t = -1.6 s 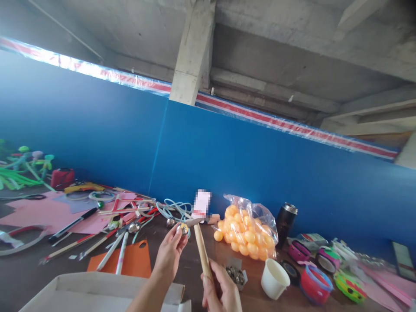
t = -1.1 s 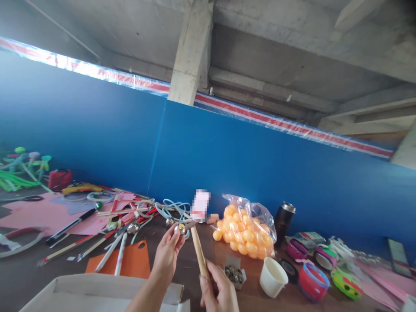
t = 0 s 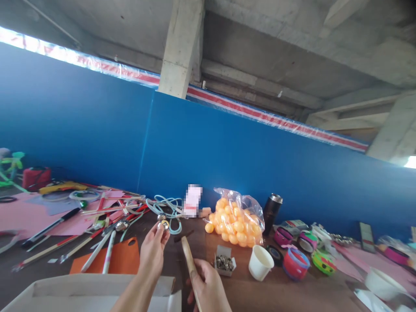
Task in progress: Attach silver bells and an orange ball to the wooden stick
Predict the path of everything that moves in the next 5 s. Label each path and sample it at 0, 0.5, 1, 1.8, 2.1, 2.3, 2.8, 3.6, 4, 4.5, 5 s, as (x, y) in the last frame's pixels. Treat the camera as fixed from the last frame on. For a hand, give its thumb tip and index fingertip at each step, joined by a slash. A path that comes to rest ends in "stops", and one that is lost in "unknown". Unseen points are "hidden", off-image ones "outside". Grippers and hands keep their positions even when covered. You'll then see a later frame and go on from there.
wooden-handled hammer: (189, 261) (196, 283) stops
orange ball covered with silver studs: (164, 225) (168, 226) (170, 228) (171, 229) (172, 228) (173, 229) (182, 230) (201, 245) (202, 247) stops
left hand: (164, 225)/(164, 222) (167, 227)/(168, 224) (170, 228)/(169, 225) (171, 228)/(170, 226) (171, 229)/(171, 226) (172, 229)/(171, 226) (181, 229)/(181, 224) (205, 251)/(204, 236) (205, 254)/(204, 238) stops
right hand: (191, 266)/(189, 260) (215, 256)/(210, 260) (235, 264)/(232, 265) (235, 262)/(232, 264) (235, 263)/(233, 266) (236, 261)/(234, 267) (227, 243)/(224, 249) (209, 248)/(207, 253) (209, 249)/(208, 256) (211, 252)/(211, 259) (210, 254)/(211, 259)

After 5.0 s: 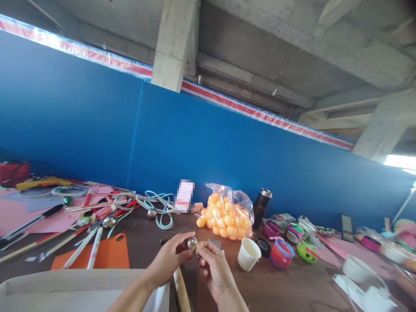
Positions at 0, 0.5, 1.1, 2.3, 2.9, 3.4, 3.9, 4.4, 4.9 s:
wooden-handled hammer: (180, 283) (180, 283) (180, 283) (180, 283) (180, 283) (180, 283) (180, 283) (177, 275) (179, 284)
orange ball covered with silver studs: (192, 244) (192, 244) (193, 243) (192, 245) (192, 246) (191, 244) (185, 238) (183, 236) (189, 246)
left hand: (194, 250)/(196, 234) (193, 251)/(197, 235) (193, 252)/(197, 234) (193, 253)/(197, 237) (192, 253)/(197, 239) (193, 246)/(195, 233) (184, 233)/(188, 228) (181, 230)/(186, 225) (189, 240)/(194, 234)
right hand: (200, 247)/(200, 252) (200, 247)/(200, 252) (200, 247)/(202, 252) (198, 247)/(199, 253) (196, 246)/(199, 255) (202, 241)/(201, 249) (187, 282)/(189, 278) (186, 298)/(187, 287) (198, 241)/(193, 246)

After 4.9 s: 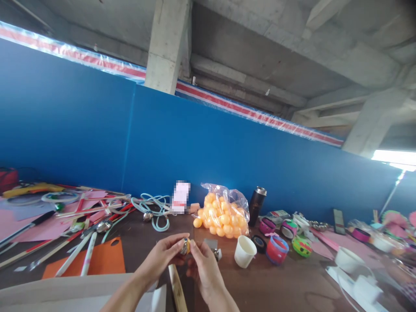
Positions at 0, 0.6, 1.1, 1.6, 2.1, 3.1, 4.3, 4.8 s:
wooden-handled hammer: (176, 284) (176, 284) (176, 284) (176, 284) (174, 276) (181, 241) (175, 246) (179, 242)
orange ball covered with silver studs: (185, 246) (185, 248) (185, 247) (185, 244) (178, 235) (159, 223) (155, 223) (155, 222)
left hand: (184, 241)/(190, 235) (186, 243)/(191, 235) (187, 242)/(192, 234) (184, 239)/(189, 232) (179, 233)/(180, 226) (158, 221)/(157, 216) (153, 223)/(153, 216) (151, 223)/(153, 216)
right hand: (193, 241)/(189, 247) (192, 242)/(189, 249) (192, 241)/(186, 249) (194, 241)/(187, 248) (182, 304)/(184, 290) (186, 269)/(185, 256) (187, 275)/(182, 259) (186, 269)/(183, 255)

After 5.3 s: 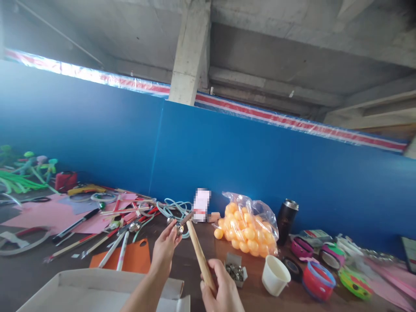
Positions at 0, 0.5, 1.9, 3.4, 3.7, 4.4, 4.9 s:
wooden-handled hammer: (200, 253) (198, 255) (199, 267) (205, 294) stops
orange ball covered with silver studs: (178, 229) (178, 229) (180, 229) (200, 244) (200, 245) (200, 248) (204, 250)
left hand: (176, 229)/(177, 221) (175, 229)/(176, 222) (179, 227)/(179, 220) (203, 242)/(201, 236) (203, 242)/(200, 237) (204, 243)/(201, 239) (205, 244)/(205, 239)
right hand: (210, 288)/(204, 270) (210, 287)/(205, 271) (206, 292)/(201, 285) (244, 258)/(241, 260) (239, 267)/(237, 266) (240, 262)/(236, 262) (231, 251)/(228, 253)

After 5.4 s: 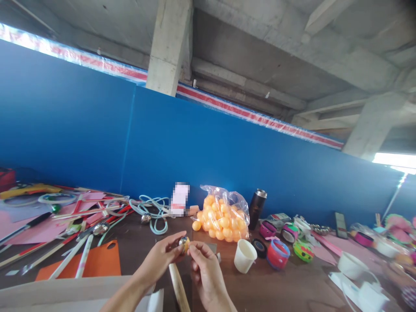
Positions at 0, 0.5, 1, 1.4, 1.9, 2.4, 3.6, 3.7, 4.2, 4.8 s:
left hand: (185, 244)/(187, 232) (187, 247)/(189, 233) (187, 251)/(189, 234) (187, 253)/(189, 235) (188, 252)/(189, 236) (187, 253)/(189, 236) (187, 255)/(189, 240) stops
right hand: (192, 247)/(190, 249) (193, 247)/(192, 252) (194, 247)/(194, 252) (194, 246)/(194, 253) (194, 246)/(194, 253) (193, 247)/(194, 254) stops

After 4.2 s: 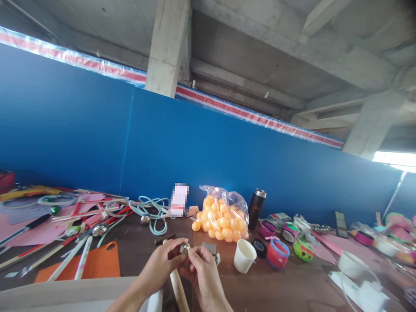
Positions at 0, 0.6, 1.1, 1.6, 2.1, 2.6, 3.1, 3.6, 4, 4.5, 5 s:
wooden-handled hammer: (177, 286) (177, 286) (177, 286) (177, 286) (177, 286) (174, 279) (174, 278) (171, 281) stops
orange ball covered with silver studs: (185, 249) (186, 250) (185, 246) (182, 247) (180, 245) (176, 239) stops
left hand: (186, 255)/(189, 241) (187, 256)/(191, 240) (186, 249)/(188, 236) (181, 243)/(185, 238) (177, 237)/(182, 234) (174, 235)/(176, 231) (177, 237)/(176, 232) stops
right hand: (191, 249)/(192, 258) (190, 249)/(192, 258) (196, 245)/(193, 253) (190, 249)/(189, 257) (188, 254)/(186, 260) (178, 297)/(183, 285) (177, 298)/(182, 284) (206, 256)/(203, 258) (215, 258)/(211, 259) (216, 253)/(212, 253) (214, 272)/(215, 282)

